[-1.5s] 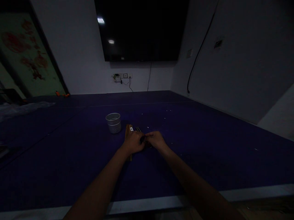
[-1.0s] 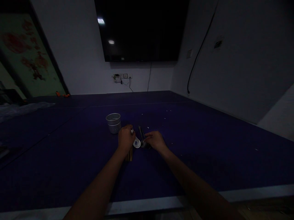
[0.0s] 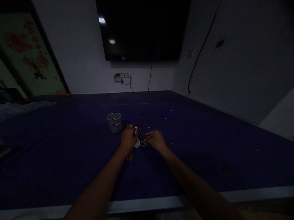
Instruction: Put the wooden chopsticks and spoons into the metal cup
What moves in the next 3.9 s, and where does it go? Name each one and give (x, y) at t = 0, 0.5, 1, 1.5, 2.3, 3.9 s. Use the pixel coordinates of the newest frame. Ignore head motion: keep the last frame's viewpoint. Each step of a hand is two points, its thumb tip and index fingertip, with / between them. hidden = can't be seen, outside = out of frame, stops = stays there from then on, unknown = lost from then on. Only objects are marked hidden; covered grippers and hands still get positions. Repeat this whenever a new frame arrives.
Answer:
left hand: (137, 134)/(137, 132) (139, 134)/(137, 132) (145, 139)/(141, 138) (142, 141)/(143, 138) (131, 133)/(130, 133) unknown

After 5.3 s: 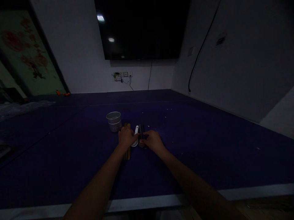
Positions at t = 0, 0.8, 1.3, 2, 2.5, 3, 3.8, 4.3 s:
metal cup: (114, 122) (114, 122) (114, 122) (114, 120) (126, 113) (151, 119) (162, 122) (160, 123)
left hand: (138, 134)/(133, 137) (136, 132)/(131, 136) (122, 120)/(113, 116) (121, 125)/(99, 120) (131, 121)/(112, 109) (141, 126)/(134, 113) (124, 130)/(123, 131) (124, 131)/(124, 131)
right hand: (141, 141)/(142, 135) (144, 137)/(142, 134) (150, 127)/(148, 126) (151, 126)/(149, 125) (143, 128)/(148, 116) (145, 128)/(158, 112) (154, 129)/(166, 119) (152, 130)/(166, 118)

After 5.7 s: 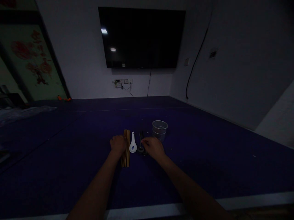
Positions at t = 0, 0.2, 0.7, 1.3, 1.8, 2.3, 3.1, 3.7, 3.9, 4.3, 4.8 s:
pair of wooden chopsticks: (123, 152) (123, 152) (123, 152) (123, 152) (123, 152) (122, 152) (121, 145) (123, 141) (124, 139) (133, 142) (137, 143)
left hand: (125, 138)/(122, 140) (124, 138)/(122, 139) (125, 138)/(122, 139) (124, 137)/(121, 139) (124, 137)/(120, 138) (124, 138)/(120, 139) (122, 139)/(119, 139) (123, 132)/(122, 135) (123, 127)/(125, 133) (131, 128)/(132, 135) (135, 129)/(136, 135)
right hand: (142, 142)/(141, 143) (142, 142)/(141, 142) (142, 142)/(141, 143) (142, 141)/(141, 143) (142, 141)/(141, 143) (142, 141)/(141, 142) (143, 141)/(141, 142) (143, 141)/(141, 142) (140, 140)/(139, 142) (135, 141)/(135, 149) (134, 146)/(135, 148)

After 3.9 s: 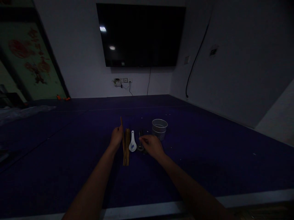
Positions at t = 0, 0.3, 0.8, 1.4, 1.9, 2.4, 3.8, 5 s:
pair of wooden chopsticks: (123, 137) (132, 140) (136, 142) (138, 138) (141, 133) (141, 134) (192, 120) (167, 113)
left hand: (123, 126)/(124, 132) (130, 127)/(132, 133) (135, 128)/(136, 134) (140, 129)/(139, 133) (144, 132)/(143, 134) (144, 133)/(141, 135) (125, 123)/(128, 130) (118, 127)/(120, 130)
right hand: (140, 139)/(138, 141) (134, 140)/(134, 148) (133, 145)/(135, 147) (136, 141)/(136, 145) (140, 138)/(141, 144) (141, 139)/(140, 144) (188, 119)/(181, 118) (164, 113)/(164, 119)

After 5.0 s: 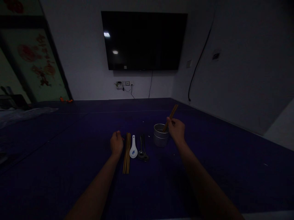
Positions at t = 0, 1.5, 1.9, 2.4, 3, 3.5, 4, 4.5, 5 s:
pair of wooden chopsticks: (170, 119) (177, 124) stops
pair of wooden chopsticks: (125, 153) (125, 153) (125, 153) (125, 153) (125, 154) (125, 154) (123, 154) (121, 152) (119, 149)
left hand: (119, 131)/(122, 134) (125, 136)/(124, 139) (128, 140)/(124, 144) (126, 140)/(124, 141) (126, 139)/(124, 142) (126, 141)/(123, 143) (126, 141)/(124, 144) (126, 143)/(125, 144) (122, 144)/(123, 143)
right hand: (167, 118)/(167, 124) (190, 121)/(195, 117) (144, 139)/(142, 137) (134, 151)/(136, 152) stops

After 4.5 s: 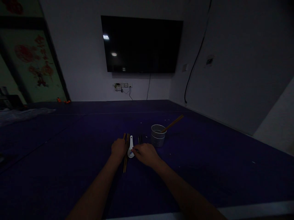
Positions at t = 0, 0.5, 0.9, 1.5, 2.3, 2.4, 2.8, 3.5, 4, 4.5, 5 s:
pair of wooden chopsticks: (120, 151) (118, 149) (116, 139) (135, 139) (185, 127) (181, 124) (174, 122) (172, 124) (170, 123) (167, 122) (166, 122)
left hand: (124, 143)/(123, 145) (120, 144)/(121, 143) (116, 138)/(118, 137) (136, 141)/(141, 134) (134, 140)/(137, 132) stops
right hand: (133, 150)/(134, 152) (132, 150)/(133, 152) (133, 149)/(134, 151) (142, 134)/(137, 134) (186, 123)/(177, 124) (181, 121)/(175, 123) (171, 121)/(168, 125) (166, 123)/(172, 124) (164, 125)/(168, 127) (165, 126)/(162, 132) (168, 125)/(165, 131)

